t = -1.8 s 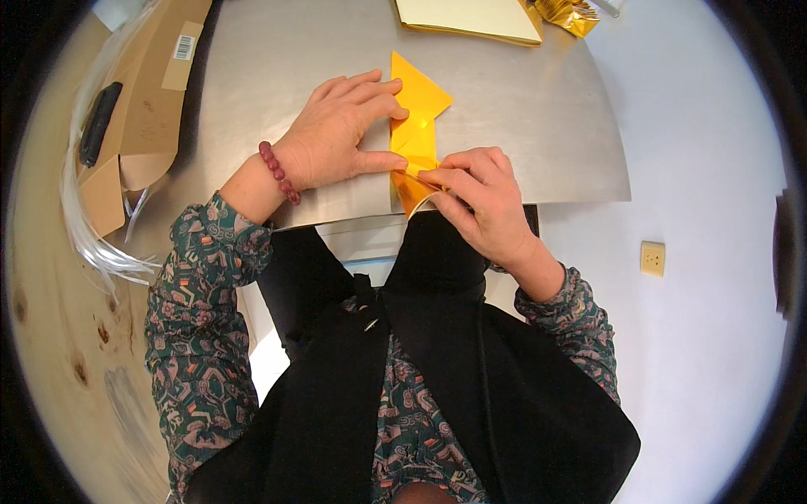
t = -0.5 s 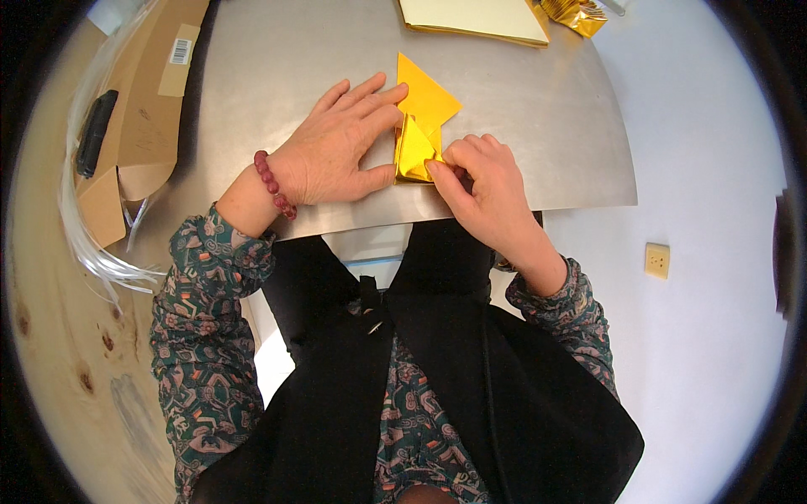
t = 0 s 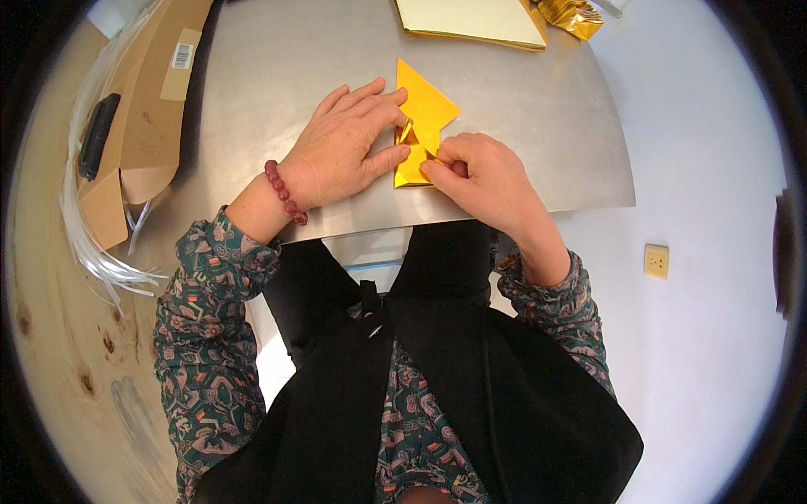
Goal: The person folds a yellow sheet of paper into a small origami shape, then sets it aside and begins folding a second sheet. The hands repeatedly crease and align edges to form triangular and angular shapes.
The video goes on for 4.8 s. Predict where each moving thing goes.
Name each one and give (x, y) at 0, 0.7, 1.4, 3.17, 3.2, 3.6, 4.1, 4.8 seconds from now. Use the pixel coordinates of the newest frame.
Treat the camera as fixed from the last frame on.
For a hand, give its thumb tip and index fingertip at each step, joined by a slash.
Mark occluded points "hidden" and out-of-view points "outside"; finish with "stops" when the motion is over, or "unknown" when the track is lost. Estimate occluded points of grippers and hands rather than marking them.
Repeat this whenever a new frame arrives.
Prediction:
left hand: (401, 147)/(397, 123) (392, 147)/(404, 101) (387, 152)/(394, 106) (394, 151)/(400, 104) stops
right hand: (426, 167)/(451, 175) (441, 180)/(462, 185) (398, 240)/(414, 169) (431, 239)/(426, 182) (431, 239)/(427, 183) (451, 237)/(447, 188) (428, 224)/(416, 183) (429, 217)/(400, 183)

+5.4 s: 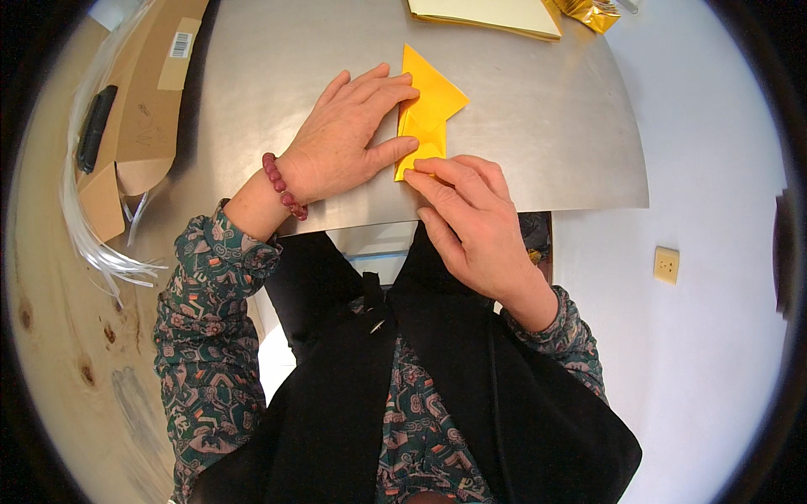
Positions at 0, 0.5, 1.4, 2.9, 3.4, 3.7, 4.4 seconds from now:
left hand: (407, 143)/(413, 91) (388, 131)/(413, 92) (376, 124)/(412, 93) (372, 165)/(412, 91) (373, 129)/(409, 92) (383, 121)/(407, 94) (385, 118)/(400, 90)
right hand: (426, 213)/(414, 175) (426, 200)/(424, 161) (426, 188)/(417, 159) (420, 165)/(425, 131) (417, 160)/(403, 128) (414, 161)/(403, 133) (412, 190)/(393, 171)

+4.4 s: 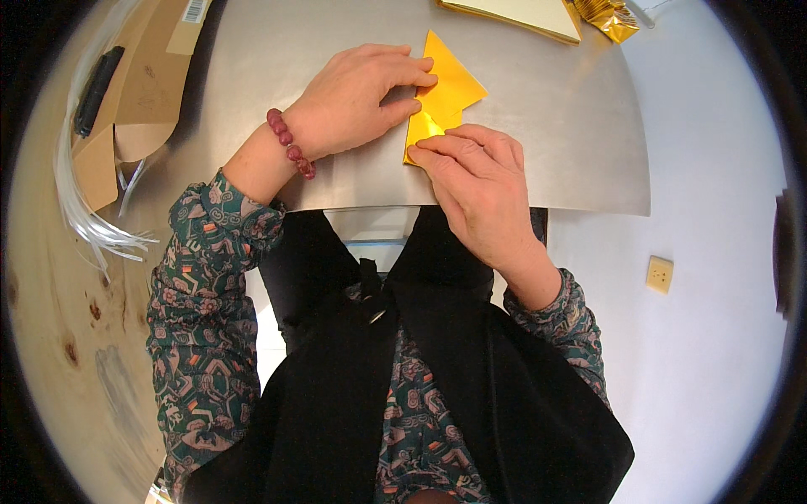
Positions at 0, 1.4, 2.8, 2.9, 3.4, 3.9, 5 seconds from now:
folded gold foil paper: (438, 107) (436, 109) (435, 154) (434, 154) (435, 155) (434, 156) (442, 163)
left hand: (407, 101)/(425, 75) (395, 100)/(419, 73) (403, 163)/(410, 132) (402, 164)/(409, 133) (401, 162)/(408, 129) (402, 163)/(409, 132) (412, 177)/(415, 146)
right hand: (432, 177)/(415, 155) (448, 237)/(428, 183) (449, 197)/(431, 198) (452, 198)/(436, 200) (463, 201)/(451, 222) (474, 196)/(447, 221) (450, 210)/(462, 196)

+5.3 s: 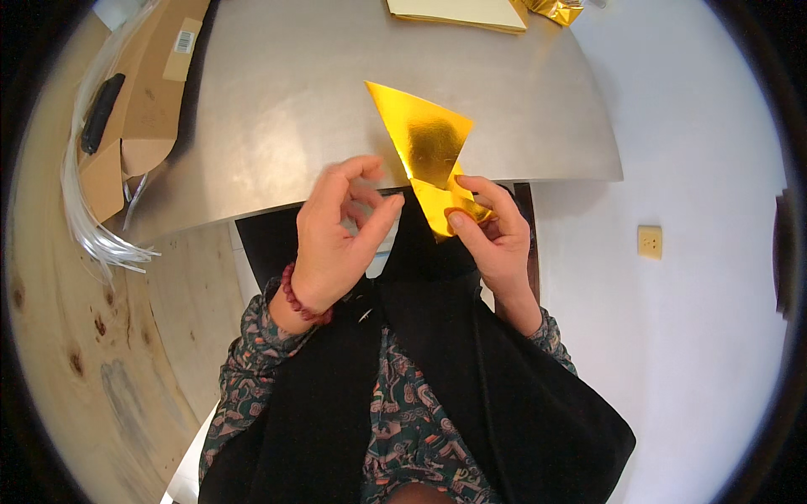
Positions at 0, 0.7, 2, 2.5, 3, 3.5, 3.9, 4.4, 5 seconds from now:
folded gold foil paper: (434, 166) (420, 161) (351, 179) (346, 174) (352, 190) (351, 174) (351, 169) (347, 164) (361, 187)
left hand: (399, 207)/(388, 165) (378, 186)/(395, 187) (371, 198)/(386, 187) (364, 198)/(374, 185) (368, 205)/(379, 206) (360, 188)/(377, 183) (354, 184)/(368, 177) (356, 176)/(367, 172) (375, 206)/(390, 195)
right hand: (450, 218)/(460, 175) (408, 222)/(422, 213) (410, 207)/(411, 178) (393, 199)/(397, 188) (443, 168)/(445, 187) (426, 189)/(406, 192) (405, 206)/(400, 206) (412, 187)/(407, 200) (427, 187)/(440, 212)

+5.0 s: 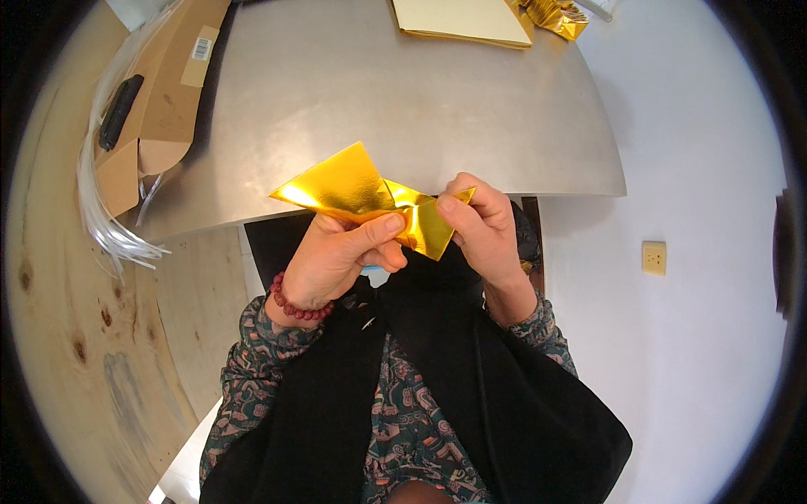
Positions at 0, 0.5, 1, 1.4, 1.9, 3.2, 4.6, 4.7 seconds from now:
folded gold foil paper: (376, 198) (342, 163) (350, 164) (336, 163) (387, 159) (389, 143) (388, 152) (385, 151)
left hand: (389, 216)/(403, 207) (357, 182)/(373, 178) (358, 177)/(381, 171) (357, 144)/(354, 126) (358, 171)/(376, 135) (378, 179)/(372, 169) (374, 184)/(362, 186) (373, 184)/(361, 185)
right hand: (439, 200)/(451, 225) (432, 182)/(428, 170) (412, 195)/(413, 215) (436, 178)/(442, 165) (422, 209)/(398, 173) (402, 177)/(411, 167) (406, 188)/(427, 186) (406, 188)/(427, 187)

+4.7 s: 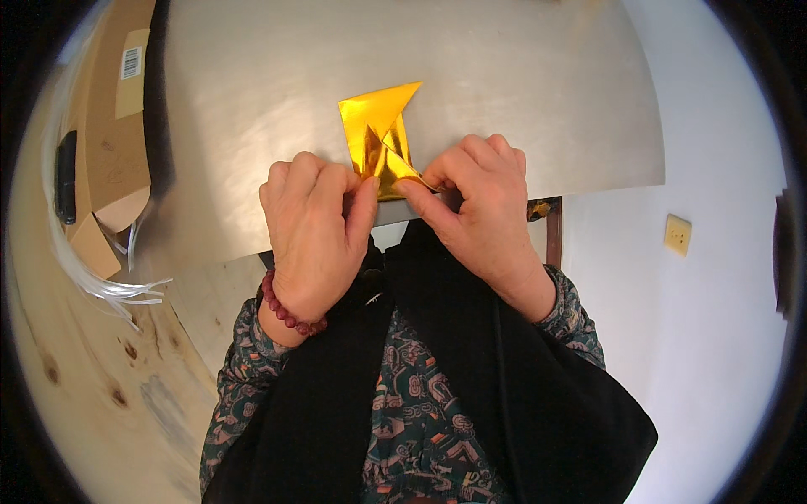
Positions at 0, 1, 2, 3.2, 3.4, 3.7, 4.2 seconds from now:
left hand: (368, 187)/(353, 193) (365, 178)/(349, 177) (369, 176)/(351, 180) (368, 186)/(361, 141) (368, 185)/(357, 139) stops
right hand: (408, 191)/(434, 190) (427, 193)/(445, 183) (422, 250)/(406, 184) (425, 242)/(412, 178) (423, 242)/(411, 176) (424, 241)/(411, 176) (429, 236)/(413, 175)

